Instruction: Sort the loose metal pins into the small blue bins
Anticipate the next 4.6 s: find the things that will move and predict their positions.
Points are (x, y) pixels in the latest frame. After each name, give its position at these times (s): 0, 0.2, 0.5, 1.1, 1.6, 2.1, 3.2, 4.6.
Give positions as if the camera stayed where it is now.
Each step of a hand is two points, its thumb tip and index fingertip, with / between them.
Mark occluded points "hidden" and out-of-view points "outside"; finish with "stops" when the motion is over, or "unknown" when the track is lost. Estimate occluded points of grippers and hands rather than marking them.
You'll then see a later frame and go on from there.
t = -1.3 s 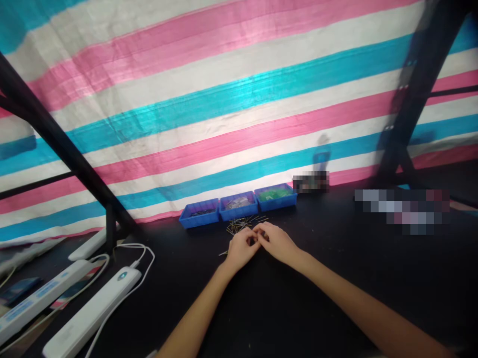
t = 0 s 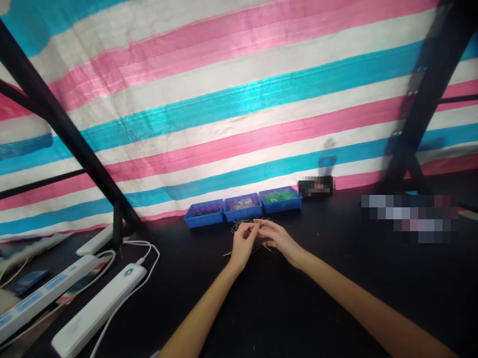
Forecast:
right hand: (259, 230)/(253, 222) (258, 234)/(252, 220) (258, 236)/(252, 221) (261, 227)/(256, 222) (263, 224)/(259, 220) (264, 222)/(259, 219) (258, 235)/(255, 237) (261, 236)/(257, 233)

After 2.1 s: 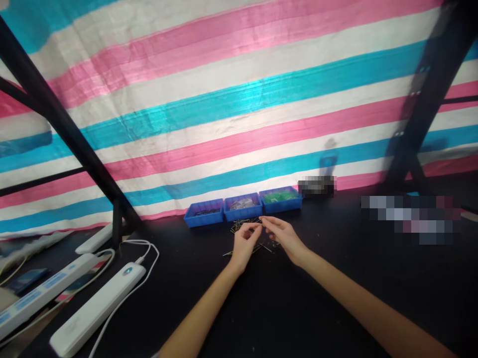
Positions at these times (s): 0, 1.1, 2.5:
small bunch of thin metal pins: (261, 224) (257, 233) (256, 228)
left hand: (261, 227)/(262, 226) (262, 240)/(262, 242) (255, 228)/(256, 225)
right hand: (264, 222)/(260, 219) (258, 235)/(255, 237) (261, 236)/(257, 233)

